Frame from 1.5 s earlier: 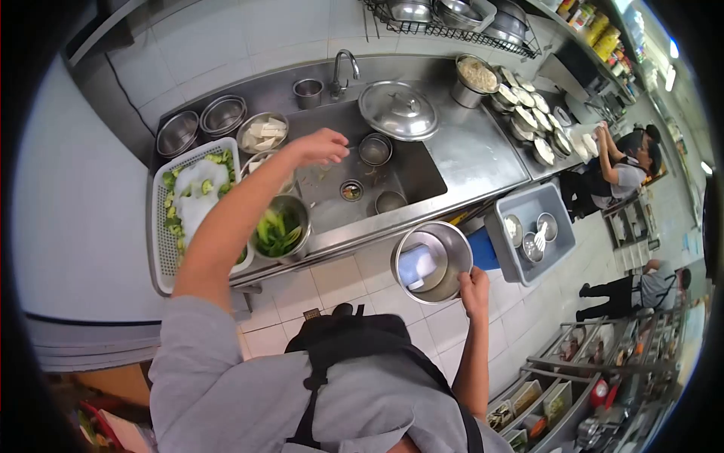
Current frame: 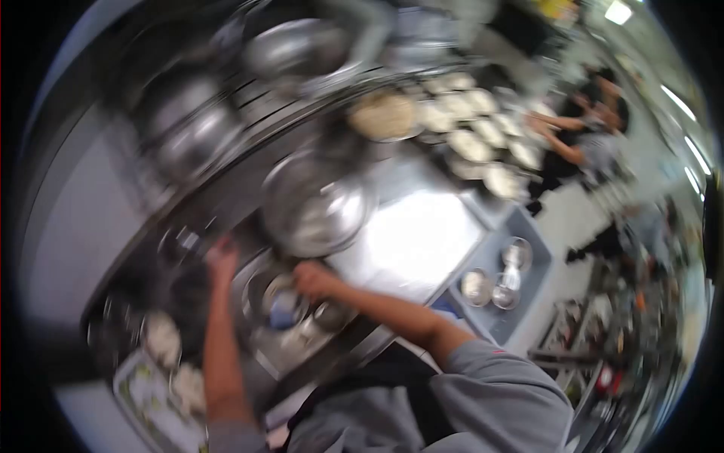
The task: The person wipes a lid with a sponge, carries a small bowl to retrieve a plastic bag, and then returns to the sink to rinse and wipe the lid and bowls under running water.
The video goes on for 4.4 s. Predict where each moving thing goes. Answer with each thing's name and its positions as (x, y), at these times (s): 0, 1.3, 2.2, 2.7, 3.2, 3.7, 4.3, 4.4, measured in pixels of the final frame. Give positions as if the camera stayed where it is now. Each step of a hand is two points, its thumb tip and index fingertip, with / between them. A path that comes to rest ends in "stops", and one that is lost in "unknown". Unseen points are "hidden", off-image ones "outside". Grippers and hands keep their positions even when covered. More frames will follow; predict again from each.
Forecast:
steel bowl with soapy water: (277, 297) (241, 282) (234, 295) (239, 282) (240, 285) (238, 281) (247, 286) (248, 286)
blue sponge: (282, 315) (241, 288) (240, 296) (249, 286) (248, 288) stops
curved chrome faucet: (192, 240) (182, 228) stops
left hand: (234, 245)/(228, 239) (236, 301)/(233, 306) (232, 314)/(230, 323) (235, 301)/(233, 309) (238, 301)/(236, 310) (236, 300)/(233, 308) (242, 302)/(239, 310) (243, 302)/(240, 310)
right hand: (296, 285)/(305, 292) (216, 276)/(214, 275) (225, 284)/(222, 280) (252, 284)/(245, 273) (232, 276)/(233, 270) (248, 284)/(234, 278) (225, 279)/(225, 280) (219, 273)/(219, 278)

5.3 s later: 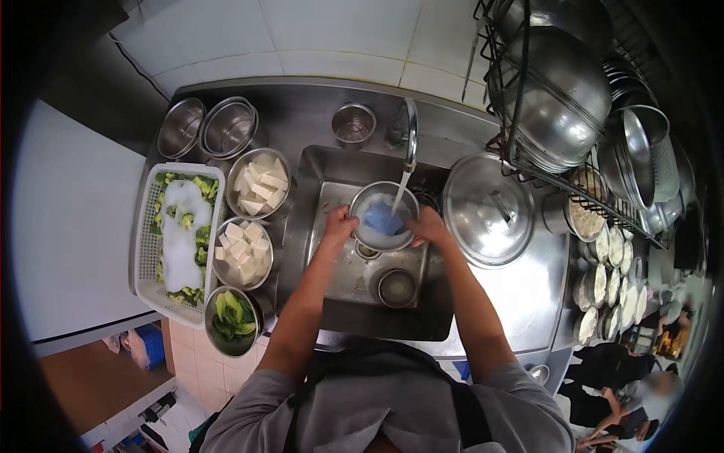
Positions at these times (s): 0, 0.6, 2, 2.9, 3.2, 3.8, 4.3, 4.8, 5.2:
steel bowl with soapy water: (385, 215) (400, 221) (357, 205) (336, 164) (327, 140) (292, 109) (278, 118) (286, 119) (276, 122)
blue sponge: (382, 219) (402, 227) (353, 211) (322, 164) (316, 145) (286, 114) (274, 123) (281, 122) (266, 127)
stack of steel containers: (228, 128) (228, 128) (228, 128) (228, 128) (226, 129) (224, 112) (154, 122) (178, 127) (181, 129)
left hand: (358, 223)/(359, 221) (425, 167)/(419, 175) (345, 229)/(333, 215) (315, 196)/(292, 176) (214, 146)/(201, 145) (194, 130)/(192, 134) (137, 142)/(136, 148) (163, 142)/(158, 148) (199, 152)/(190, 135)
right hand: (410, 223)/(410, 216) (419, 231)/(420, 227) (378, 192)/(376, 188) (360, 177)/(362, 179) (353, 159)/(351, 153) (309, 115)/(308, 110) (292, 120)/(293, 114) (306, 118)/(308, 108) (275, 127)/(265, 107)

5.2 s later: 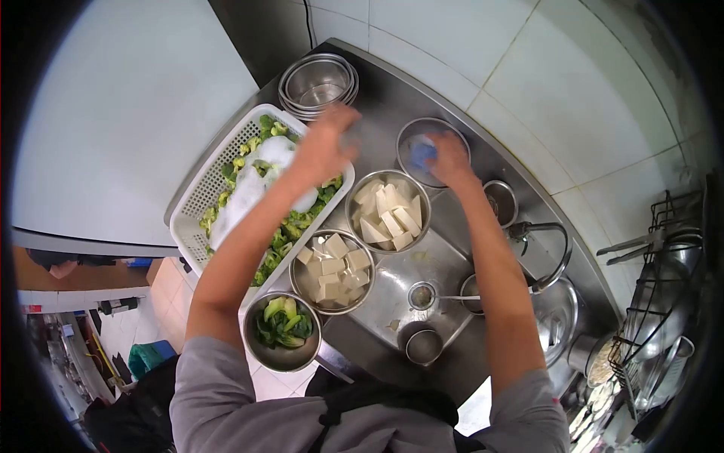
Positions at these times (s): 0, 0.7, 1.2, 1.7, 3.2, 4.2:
blue sponge: (423, 154) (480, 250) (533, 364) (547, 342) hidden hidden
large round steel lid: (551, 320) (551, 320) (551, 320) (530, 331) (449, 326) (454, 341)
left hand: (356, 142)/(355, 115) (399, 260)/(391, 256) (524, 261)/(519, 250) (506, 305)/(504, 299) (460, 335)/(449, 333) (462, 326)/(450, 326)
right hand: (431, 160)/(433, 132) (483, 253)/(489, 229) (530, 370)/(539, 353) (543, 346)/(554, 334) (508, 292)/(500, 291) (482, 302)/(479, 301)

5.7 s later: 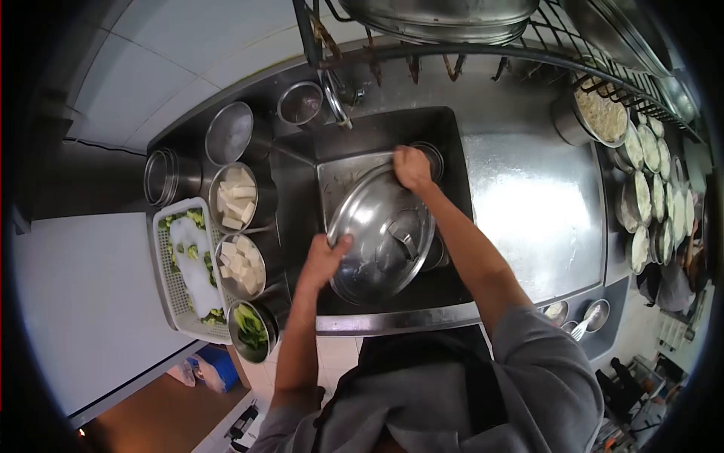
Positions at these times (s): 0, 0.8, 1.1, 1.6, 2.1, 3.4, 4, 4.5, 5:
blue sponge: hidden (372, 171) (388, 229) (389, 170) (361, 220) (359, 275) (447, 167) (411, 114) (356, 117)
large round steel lid: (381, 234) (371, 217) (362, 217) (375, 215) (382, 214) (390, 184) (419, 165) (402, 166) (401, 167)
left hand: (348, 236)/(348, 243) (344, 220)/(345, 221) (333, 222)/(335, 223) (356, 230)/(356, 230) (359, 235)/(358, 229) (344, 239)/(336, 220) (387, 205)/(374, 194) (365, 195)/(356, 190) (360, 190)/(351, 182)
right hand: (395, 149)/(395, 157) (375, 172)/(377, 165) (393, 237)/(398, 227) (390, 177)/(388, 173) (372, 227)/(370, 219) (377, 272)/(354, 249) (458, 178)/(445, 157) (416, 123)/(409, 111) (369, 121)/(367, 114)

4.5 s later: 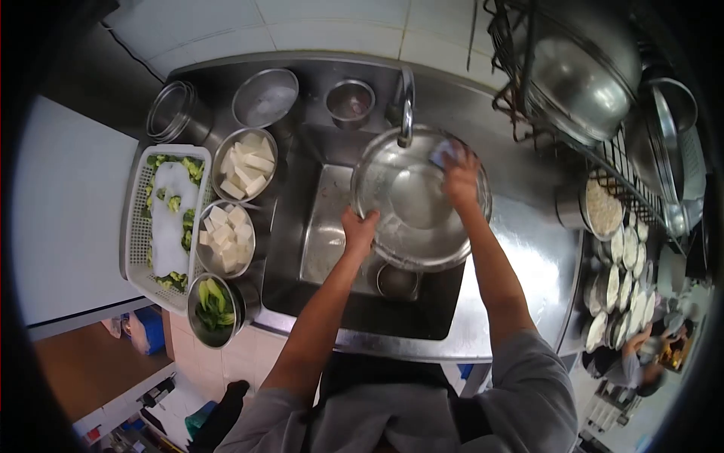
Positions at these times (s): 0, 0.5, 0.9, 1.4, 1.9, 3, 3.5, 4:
blue sponge: (446, 154) (394, 135) (448, 141) (397, 159) (363, 204) (416, 219) (448, 193) (484, 185)
left hand: (376, 212)/(369, 205) (375, 206)/(368, 195) (374, 198)/(368, 187) (365, 183)/(369, 184) (350, 182)/(369, 182) (371, 179)/(369, 177) (382, 190)/(374, 189) (377, 186)/(371, 184)
right hand: (448, 163)/(444, 151) (405, 144)/(404, 137) (451, 149)/(450, 140) (399, 172)/(399, 158) (371, 212)/(371, 200) (427, 229)/(431, 213) (451, 200)/(457, 194) (482, 196)/(487, 194)

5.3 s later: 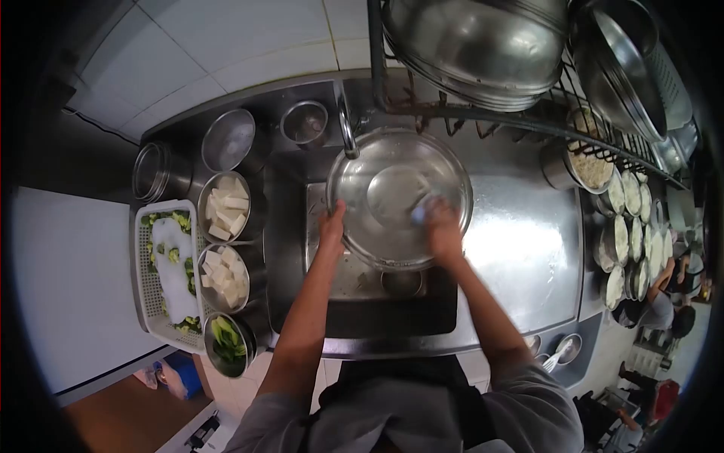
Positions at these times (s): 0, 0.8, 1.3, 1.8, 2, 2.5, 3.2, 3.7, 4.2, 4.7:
blue sponge: (422, 210) (355, 205) (343, 165) (427, 158) (410, 173) (459, 217) (356, 260) (375, 268) (395, 130) (413, 199)
left hand: (341, 200)/(345, 204) (332, 204)/(341, 209) (321, 189)/(337, 191) (343, 193)/(345, 198) (340, 190)/(342, 196) (340, 194)/(338, 197) (341, 198)/(343, 202) (344, 193)/(343, 200) (343, 196)/(342, 202) (318, 201)/(341, 199)
right hand: (429, 224)/(428, 204) (366, 210)/(363, 197) (347, 168)/(348, 157) (434, 170)/(430, 155) (414, 187)/(413, 172) (464, 226)/(467, 223) (370, 269)/(364, 264) (392, 271)/(388, 266) (404, 132)/(402, 131) (421, 206)/(417, 192)

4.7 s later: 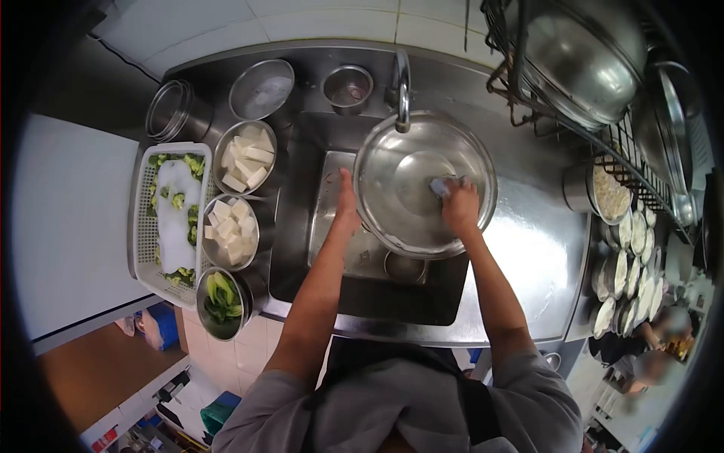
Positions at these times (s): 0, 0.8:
blue sponge: (440, 187) (304, 77)
large round steel lid: (424, 185) (359, 225)
left hand: (345, 169)/(367, 172) (307, 224)/(308, 239)
right hand: (447, 195)/(447, 181) (407, 109)/(410, 101)

